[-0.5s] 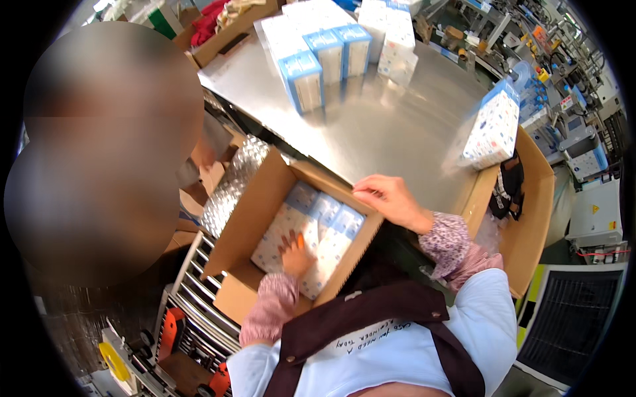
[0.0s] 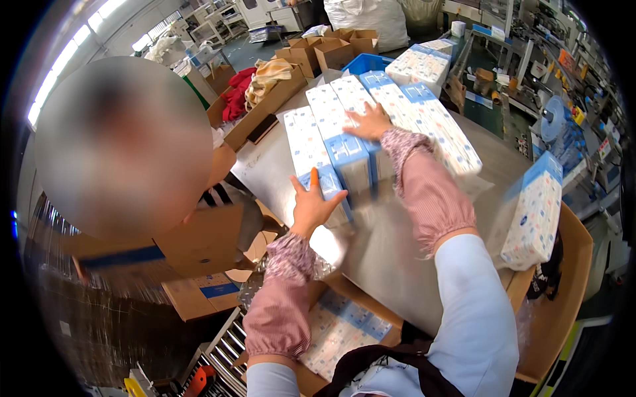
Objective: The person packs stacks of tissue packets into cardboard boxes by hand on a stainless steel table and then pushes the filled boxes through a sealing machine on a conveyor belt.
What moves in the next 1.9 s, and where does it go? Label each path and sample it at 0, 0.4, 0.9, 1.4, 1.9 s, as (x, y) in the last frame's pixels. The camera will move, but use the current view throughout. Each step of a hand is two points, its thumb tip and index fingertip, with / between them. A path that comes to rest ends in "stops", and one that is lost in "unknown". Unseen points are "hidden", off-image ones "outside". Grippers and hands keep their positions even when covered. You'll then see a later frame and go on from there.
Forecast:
white and blue tissue pack: (311, 156) (310, 149) (335, 228) (302, 150) (357, 243)
white and blue tissue pack: (336, 130) (336, 138) (355, 171) (337, 157) (395, 242)
white and blue tissue pack: (362, 115) (364, 126) (415, 185) (373, 144) (440, 226)
left hand: (341, 194)/(310, 167) (328, 179)/(312, 163) (355, 264)/(314, 242) (336, 187)/(308, 164) (347, 265)/(336, 255)
right hand: (349, 128)/(354, 106) (347, 146)/(347, 125) (421, 227)/(416, 194) (369, 167)/(366, 136) (451, 256)/(446, 232)

